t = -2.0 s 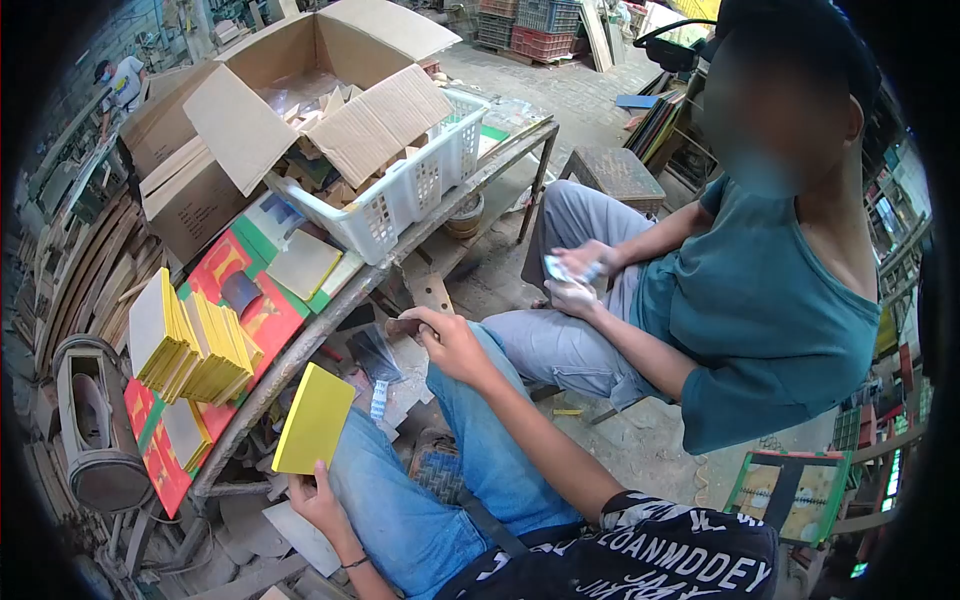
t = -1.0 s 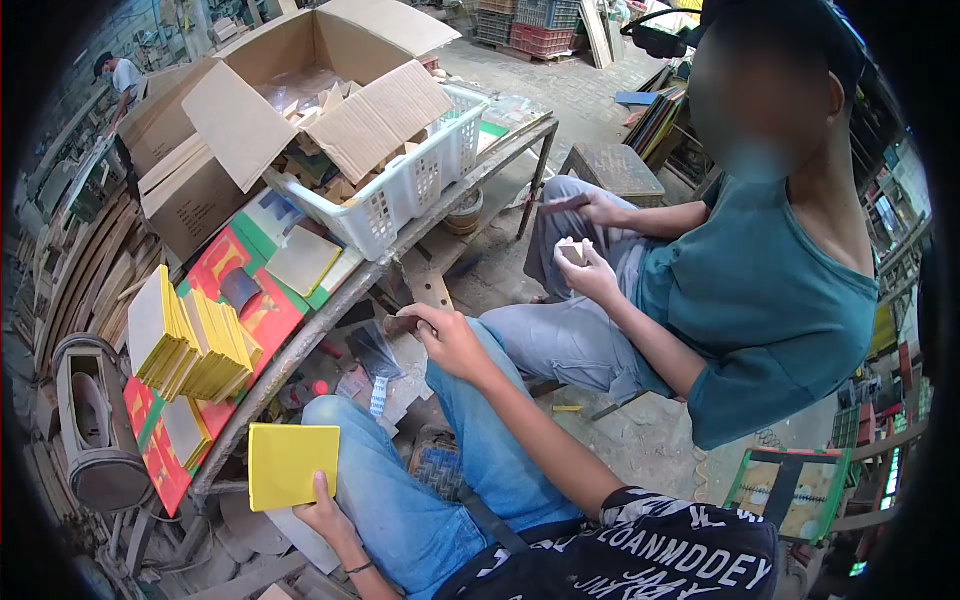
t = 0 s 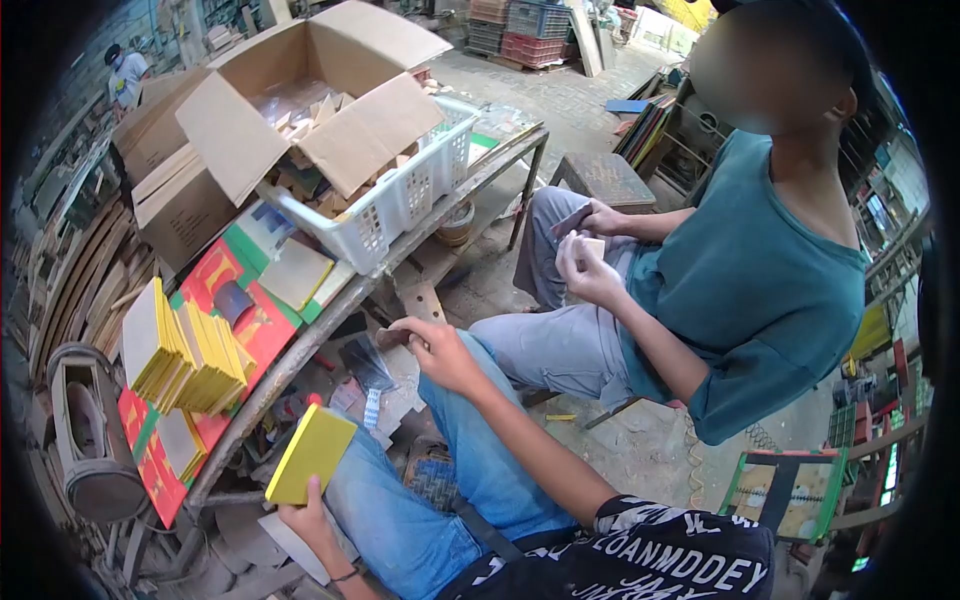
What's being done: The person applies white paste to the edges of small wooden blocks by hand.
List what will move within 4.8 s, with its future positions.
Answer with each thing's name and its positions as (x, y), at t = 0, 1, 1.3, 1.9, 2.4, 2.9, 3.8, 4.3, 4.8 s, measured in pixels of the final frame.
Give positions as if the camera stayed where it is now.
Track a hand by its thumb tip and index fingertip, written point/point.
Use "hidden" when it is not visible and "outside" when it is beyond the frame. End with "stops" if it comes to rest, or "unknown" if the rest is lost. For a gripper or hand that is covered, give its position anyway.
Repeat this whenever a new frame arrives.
yellow rectangular board: (310, 454) (300, 472) (294, 480) (286, 449) (330, 462) (319, 464) (233, 516) (299, 458) (307, 454)
left hand: (310, 478)/(299, 471) (293, 473)/(275, 467) (315, 482)/(298, 476) (287, 491)/(268, 483) (311, 481)/(290, 470) (319, 471)/(312, 465) (212, 547)/(174, 535) (288, 481)/(264, 473) (331, 486)/(310, 476)

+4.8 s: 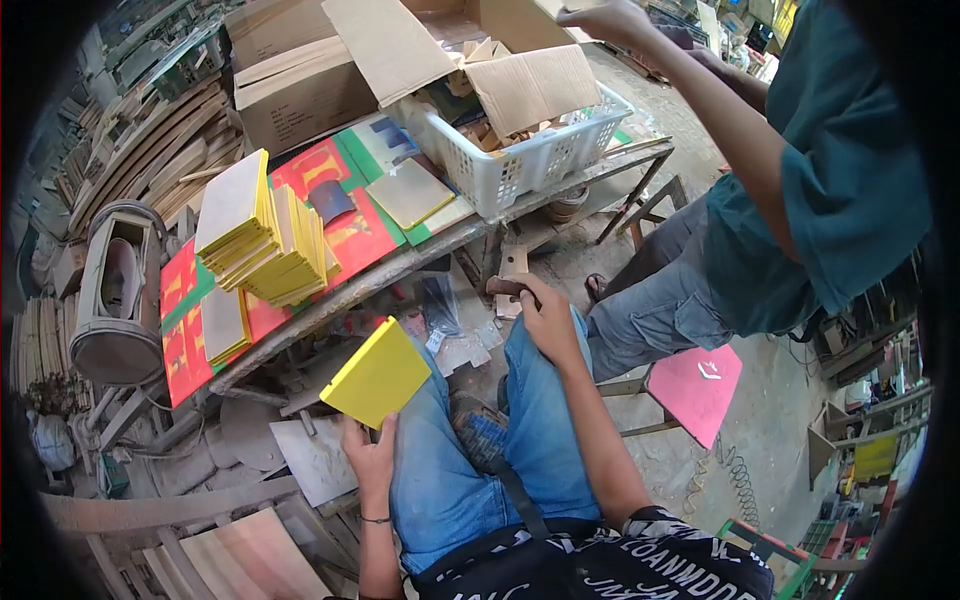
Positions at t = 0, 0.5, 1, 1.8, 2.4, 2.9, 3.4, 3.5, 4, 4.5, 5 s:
yellow rectangular board: (377, 374) (368, 362) (405, 370) (378, 375) (350, 386) (363, 370) (382, 378) (385, 377) (352, 361) (344, 385) (334, 397)
left hand: (391, 414)/(371, 398) (329, 377)/(312, 359) (390, 405)/(373, 388) (350, 394)/(326, 378) (370, 415)/(354, 404) (305, 379)/(286, 356) (382, 410)/(364, 396) (383, 409)/(366, 394) (302, 360)/(290, 334) (358, 409)/(338, 392) (354, 417)/(331, 396)

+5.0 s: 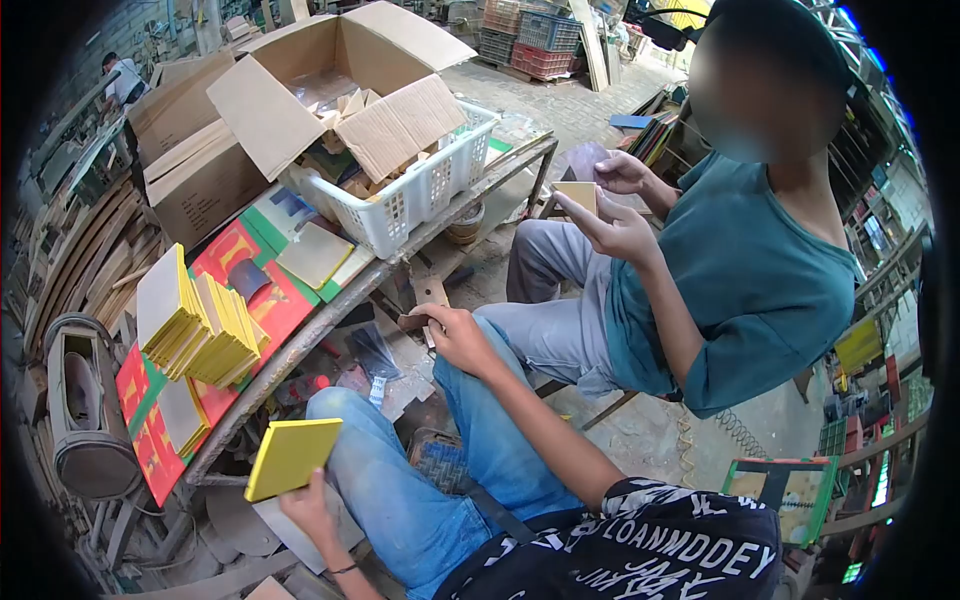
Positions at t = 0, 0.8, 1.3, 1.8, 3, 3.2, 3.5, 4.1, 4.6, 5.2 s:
yellow rectangular board: (293, 457) (339, 431) (332, 420) (299, 427) (267, 468) (242, 454) (295, 430) (332, 427) (258, 454) (323, 484)
left hand: (316, 472)/(291, 458) (315, 467)/(298, 459) (333, 460)/(314, 449) (263, 443)/(236, 429) (302, 469)/(280, 464) (272, 455)/(253, 448) (278, 466)/(258, 462) (347, 472)/(311, 455) (218, 479)/(187, 464) (335, 478)/(314, 475)

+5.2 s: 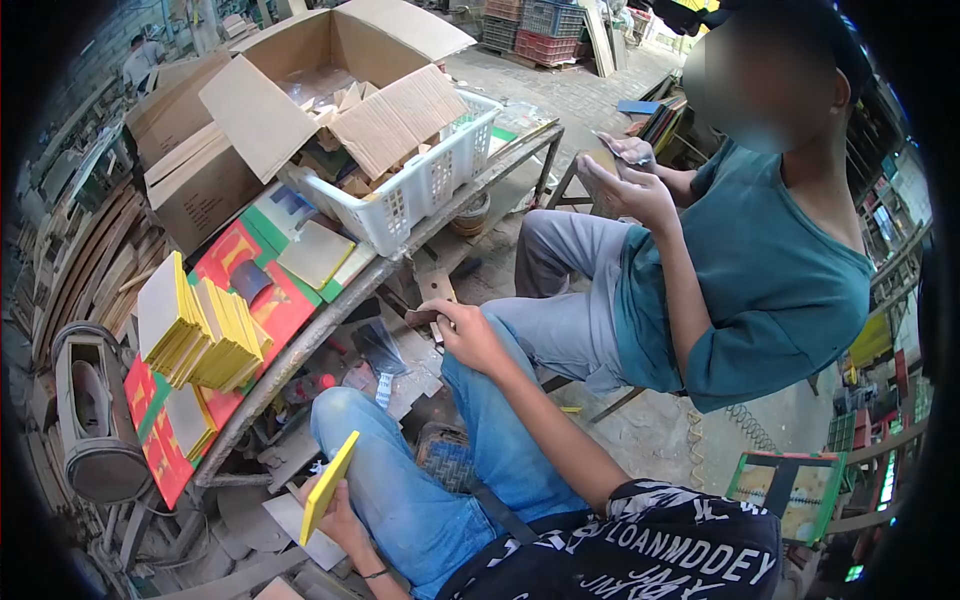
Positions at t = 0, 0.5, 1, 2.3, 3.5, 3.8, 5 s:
yellow rectangular board: (329, 486) (254, 460) (216, 469) (398, 392) (406, 366) stops
reddish-brown sandpaper piece: (420, 316) (410, 321) (411, 317) (390, 473) hidden hidden hidden
left hand: (340, 481)/(319, 478) (287, 481)/(269, 474) (250, 492)/(229, 486) (301, 464)/(288, 461) (387, 567)/(389, 553) (386, 555)/(386, 540) (424, 373)/(413, 367)
right hand: (442, 321)/(426, 307) (433, 323)/(414, 312) (433, 321)/(415, 309) (421, 365)/(404, 363) (435, 347)/(423, 349) (433, 350)/(421, 349) (447, 319)/(434, 314)

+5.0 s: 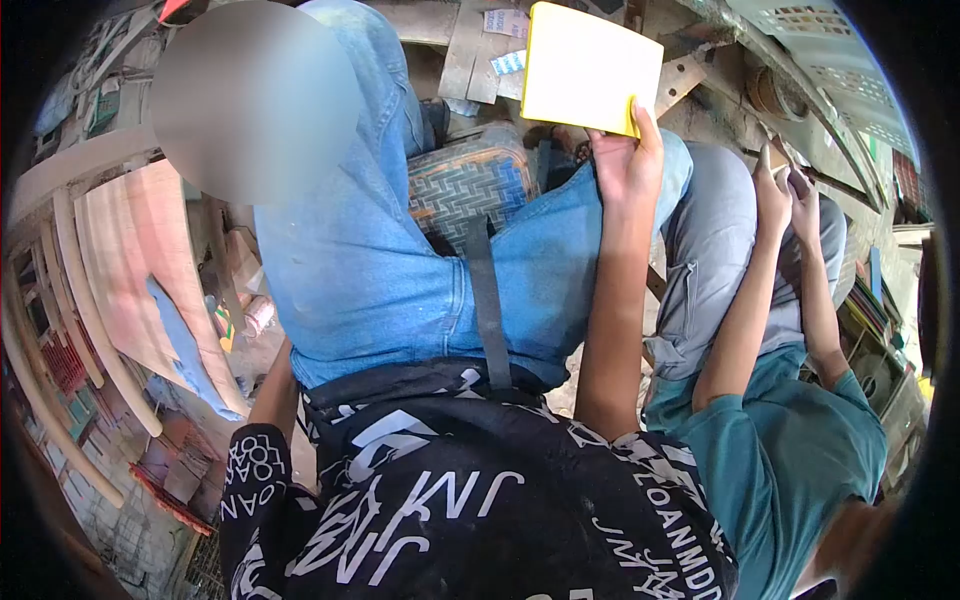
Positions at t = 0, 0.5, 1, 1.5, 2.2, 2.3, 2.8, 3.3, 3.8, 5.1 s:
yellow rectangular board: (590, 70) (589, 73) (595, 68) (585, 68) (579, 68) (577, 71) (578, 67) (581, 68) (420, 123) (262, 138)
left hand: (602, 108)/(602, 88) (591, 107)/(594, 87) (581, 109)/(587, 91) (589, 106)/(588, 88) (597, 99)/(599, 76) (596, 99)/(598, 76) (309, 279)/(309, 261) (243, 181)/(257, 174) (320, 146)/(287, 81) (228, 170)/(224, 165)
right hand: (697, 119)/(690, 95) (792, 181)/(788, 161) (784, 176)/(782, 156) (779, 165)/(778, 147) (629, 98)/(616, 79) (630, 96)/(616, 77) (629, 93)/(619, 75) (637, 94)/(628, 77) (498, 116)/(483, 96) (410, 103)/(424, 105)

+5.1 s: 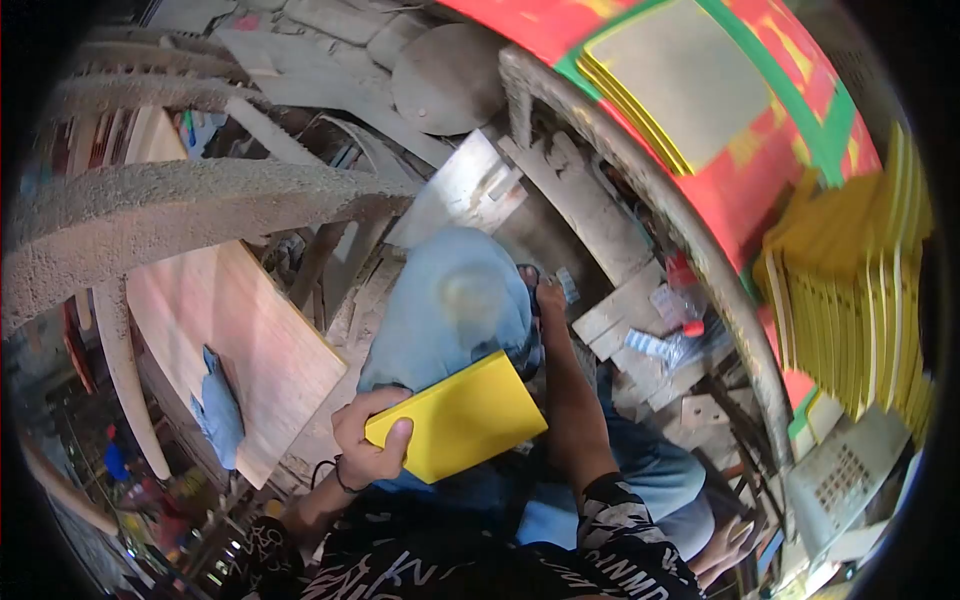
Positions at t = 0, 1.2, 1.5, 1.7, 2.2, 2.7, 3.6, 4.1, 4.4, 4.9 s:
yellow rectangular board: (458, 417) (492, 368) (488, 359) (489, 345) (505, 383) (551, 498) (660, 523) (665, 514) (722, 513) (708, 510)
reddish-brown sandpaper piece: hidden hidden hidden hidden hidden (656, 452) (661, 519) (655, 519) (655, 514) (669, 521)
left hand: (402, 417)/(394, 391) (440, 381)/(425, 363) (439, 377)/(426, 358) (443, 364)/(429, 343) (461, 380)/(451, 363) (520, 496)/(520, 475) (623, 530)/(645, 510) (642, 523)/(676, 487) (693, 528)/(727, 496) (708, 515)/(732, 485)
right hand: (538, 278)/(546, 281) (539, 273)/(542, 278) (540, 281)/(546, 285) (547, 270)/(553, 265) (560, 267)/(559, 264) (680, 462)/(686, 459) (671, 522)/(685, 517) (675, 522)/(697, 507) (677, 512)/(702, 500) (697, 525)/(703, 508)

